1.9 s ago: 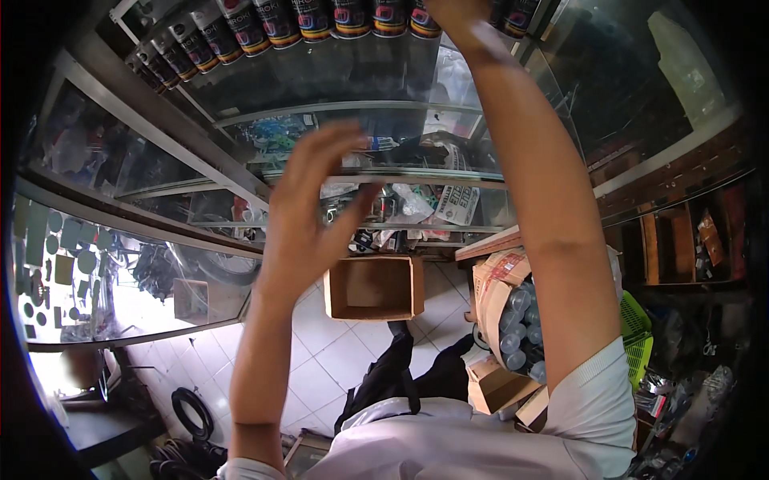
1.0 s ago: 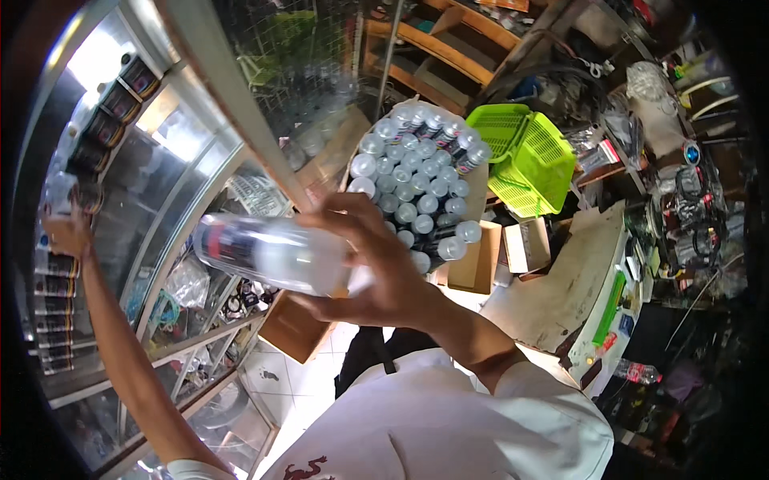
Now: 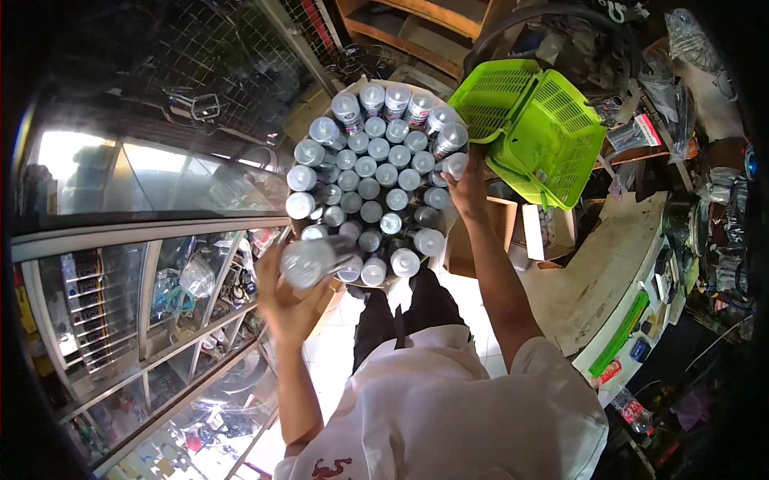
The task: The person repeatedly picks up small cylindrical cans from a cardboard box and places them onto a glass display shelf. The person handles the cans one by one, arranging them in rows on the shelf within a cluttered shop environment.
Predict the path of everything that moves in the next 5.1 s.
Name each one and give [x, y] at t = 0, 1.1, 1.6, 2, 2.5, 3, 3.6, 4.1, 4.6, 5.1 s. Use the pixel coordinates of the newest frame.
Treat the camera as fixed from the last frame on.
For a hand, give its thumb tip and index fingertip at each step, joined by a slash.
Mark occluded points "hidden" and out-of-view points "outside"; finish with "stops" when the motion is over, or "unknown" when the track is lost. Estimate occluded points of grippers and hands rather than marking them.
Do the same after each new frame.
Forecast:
black spray can with clear cap: [317, 259] [440, 220] hidden hidden hidden hidden [439, 214] stops
black spray can with clear cap: [82, 298] [82, 298] [82, 298] [82, 298] [92, 277] [84, 267] [124, 352] [420, 212] [447, 196] [448, 197]
black spray can with clear cap: [83, 315] [83, 315] [83, 315] [83, 315] [83, 315] [92, 316] [77, 288] [100, 338] [188, 349] [306, 243]
left hand: [327, 280]/[281, 245] [435, 226]/[428, 205] [280, 292]/[262, 273] [180, 358]/[161, 357] [124, 342]/[108, 344] [81, 293]/[70, 302] [77, 273]/[69, 278] [93, 344]/[81, 351] [196, 348]/[153, 349] [326, 245]/[291, 227]
right hand: [441, 175]/[470, 148] [455, 204]/[453, 201] [316, 246]/[314, 224] [157, 335]/[148, 316] [78, 288]/[66, 273] [82, 281]/[71, 259] [161, 359]/[127, 332] [439, 215]/[467, 191] [448, 201]/[473, 172] [452, 204]/[480, 181]

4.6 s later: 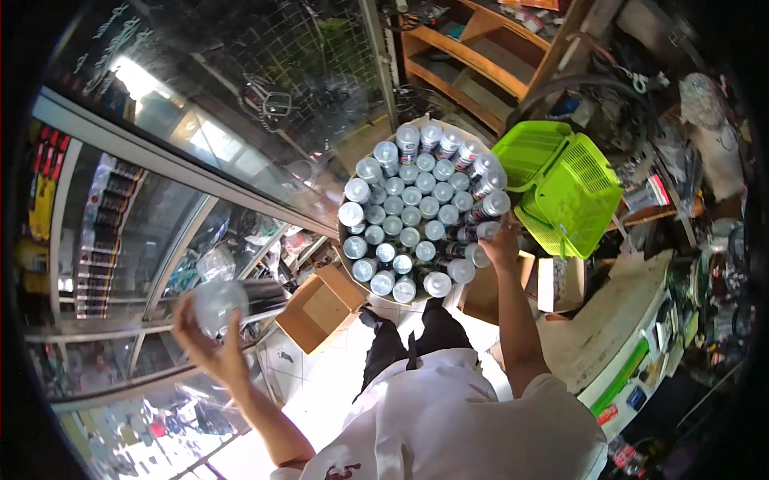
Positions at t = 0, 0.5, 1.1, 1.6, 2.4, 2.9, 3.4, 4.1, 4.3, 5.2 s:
black spray can with clear cap: [482, 232] [483, 232] [488, 207] [488, 207] [488, 207] [488, 207] hidden hidden hidden hidden
black spray can with clear cap: [234, 304] [362, 243] [358, 239] hidden hidden hidden hidden hidden hidden hidden
black spray can with clear cap: hidden hidden hidden hidden hidden hidden hidden [85, 315] [85, 315] [113, 246]
left hand: [233, 311]/[184, 299] [375, 251]/[348, 228] [386, 231]/[360, 212] [385, 237]/[363, 214] [381, 246]/[371, 214] [367, 256]/[336, 236] [302, 357]/[280, 344] [213, 402]/[196, 395] [184, 395]/[168, 389] [122, 351]/[113, 344]
right hand: [479, 238]/[505, 216] [484, 240]/[510, 224] [491, 264]/[511, 243] [461, 277]/[481, 253] [462, 287]/[481, 260] [445, 277]/[455, 249] [322, 339]/[316, 319] [221, 381]/[210, 369] [182, 379]/[170, 363] [92, 244]/[83, 223]

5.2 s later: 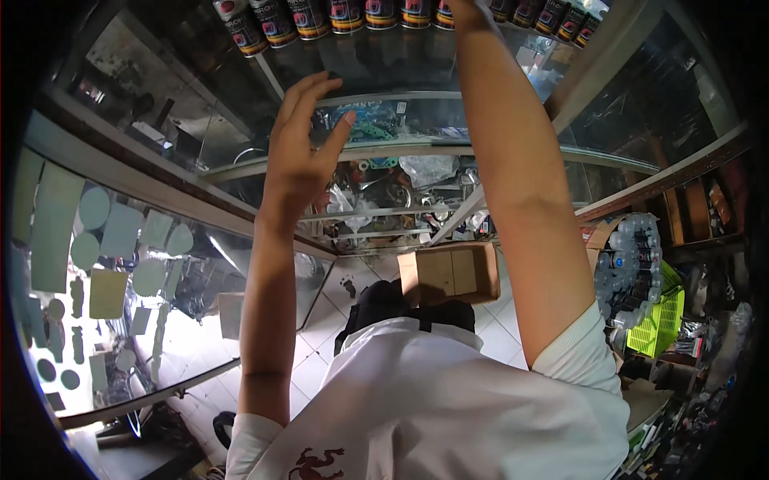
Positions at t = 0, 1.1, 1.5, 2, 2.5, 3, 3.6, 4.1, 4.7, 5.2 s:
black spray can with clear cap: [447, 12] outside [398, 0] [340, 36] [455, 294] [626, 353] [651, 297] [622, 279] [629, 280] [635, 288]
black spray can with clear cap: hidden hidden hidden [439, 39] [557, 294] [618, 378] [649, 314] [621, 294] [613, 299] [635, 306]
left hand: [351, 114]/[340, 81] [433, 2]/outside [409, 10]/outside [332, 16]/[281, 5] [403, 259]/[351, 194] [606, 350]/[622, 314] [636, 303]/[649, 280] [609, 290]/[622, 274] [615, 289]/[623, 272] [615, 323]/[621, 310]
right hand: outside outside/[544, 24] [498, 7]/[533, 39] [461, 26]/[454, 27] [528, 270]/[498, 250] [617, 371]/[612, 364] [636, 313]/[648, 311] [606, 294]/[622, 291] [600, 305]/[617, 297] [617, 326]/[622, 316]

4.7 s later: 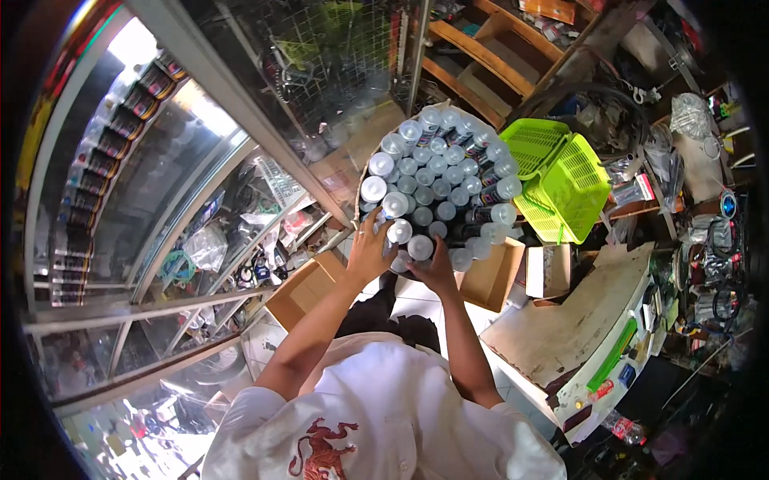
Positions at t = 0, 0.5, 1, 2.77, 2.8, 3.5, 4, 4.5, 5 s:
black spray can with clear cap: [67, 255] [67, 255] [67, 255] [86, 283] [88, 287] [307, 393] [452, 362] [503, 270] [446, 167]
black spray can with clear cap: [67, 265] [67, 265] [67, 265] [69, 250] [70, 247] [133, 396] [356, 359] [419, 188] [398, 181]
left hand: [395, 249]/[392, 222] [371, 315]/[363, 299] [271, 387]/[258, 378] [70, 246]/[57, 250] [73, 246]/[59, 250] [126, 413]/[102, 408] [357, 373]/[346, 341] [431, 210]/[425, 166] [402, 197]/[408, 167]
right hand: [408, 265]/[438, 233] [399, 303]/[408, 282] [293, 368]/[287, 350] [94, 293]/[75, 269] [98, 300]/[78, 276] [306, 410]/[317, 383] [440, 372]/[475, 357] [493, 281]/[529, 265] [432, 175]/[457, 156]

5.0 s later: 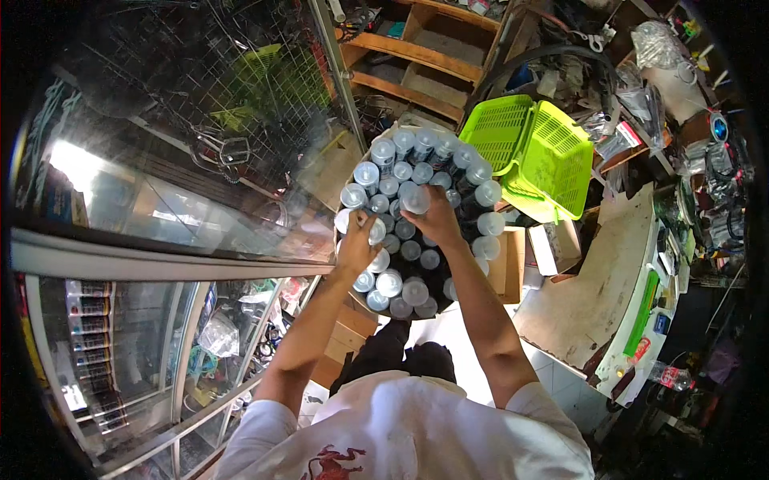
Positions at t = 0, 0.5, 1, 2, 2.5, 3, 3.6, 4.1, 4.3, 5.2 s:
black spray can with clear cap: [416, 200] [380, 204] [372, 232] hidden hidden hidden hidden hidden hidden hidden
black spray can with clear cap: [373, 230] [372, 227] [370, 276] hidden hidden hidden hidden hidden hidden hidden
black spray can with clear cap: [113, 415] [113, 415] [113, 415] [113, 415] [113, 415] [106, 370] [143, 441] outside outside [487, 386]
black spray can with clear cap: [115, 428] [115, 428] [115, 428] [115, 428] [115, 428] [115, 428] [106, 414] outside outside [433, 364]
left hand: [382, 245]/[376, 214] [381, 244]/[371, 223] [378, 275]/[365, 257] outside/[266, 477] outside [161, 467]/[148, 463] [105, 408]/[97, 415] outside outside [441, 379]/[436, 353]
right hand: [404, 214]/[423, 184] [384, 199]/[389, 194] [395, 237]/[399, 224] [286, 470]/[273, 458] [169, 470]/[159, 456] [93, 378]/[77, 369] [159, 451]/[139, 440] outside outside/[316, 475] [482, 389]/[503, 377]

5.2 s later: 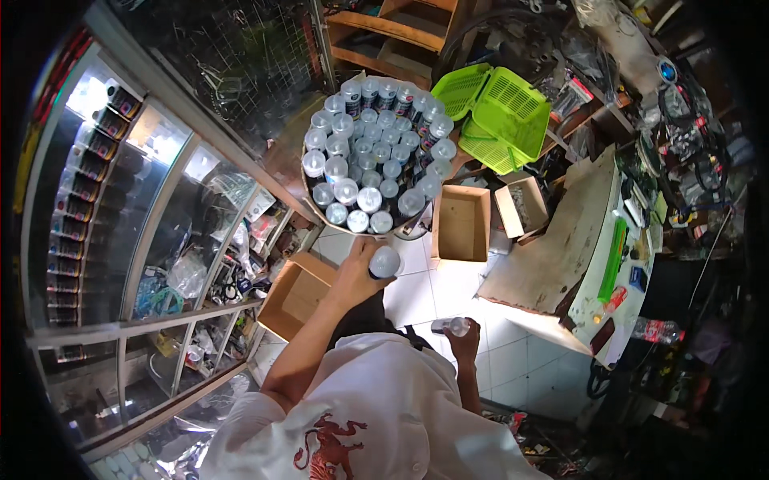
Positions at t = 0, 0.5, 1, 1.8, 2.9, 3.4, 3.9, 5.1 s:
black spray can with clear cap: [451, 326] [478, 175] [398, 101] hidden hidden hidden hidden hidden
black spray can with clear cap: [383, 263] [372, 112] [349, 120] hidden hidden hidden hidden hidden
black spray can with clear cap: [72, 376] [72, 376] [72, 376] [72, 376] [72, 376] [72, 376] [83, 388] [94, 410]
left hand: [391, 279]/[385, 245] [379, 124]/[367, 101] [361, 129]/[340, 110] [365, 264]/[351, 261] [369, 429]/[362, 433] [305, 434]/[299, 436] [154, 431]/[147, 426] [99, 401]/[93, 406]
right hand: [445, 329]/[467, 317] [477, 187]/[501, 169] [392, 106]/[402, 88] [430, 151]/[428, 144] [357, 320]/[359, 311] [265, 368]/[261, 355] [82, 383]/[69, 365] [60, 347]/[54, 337]

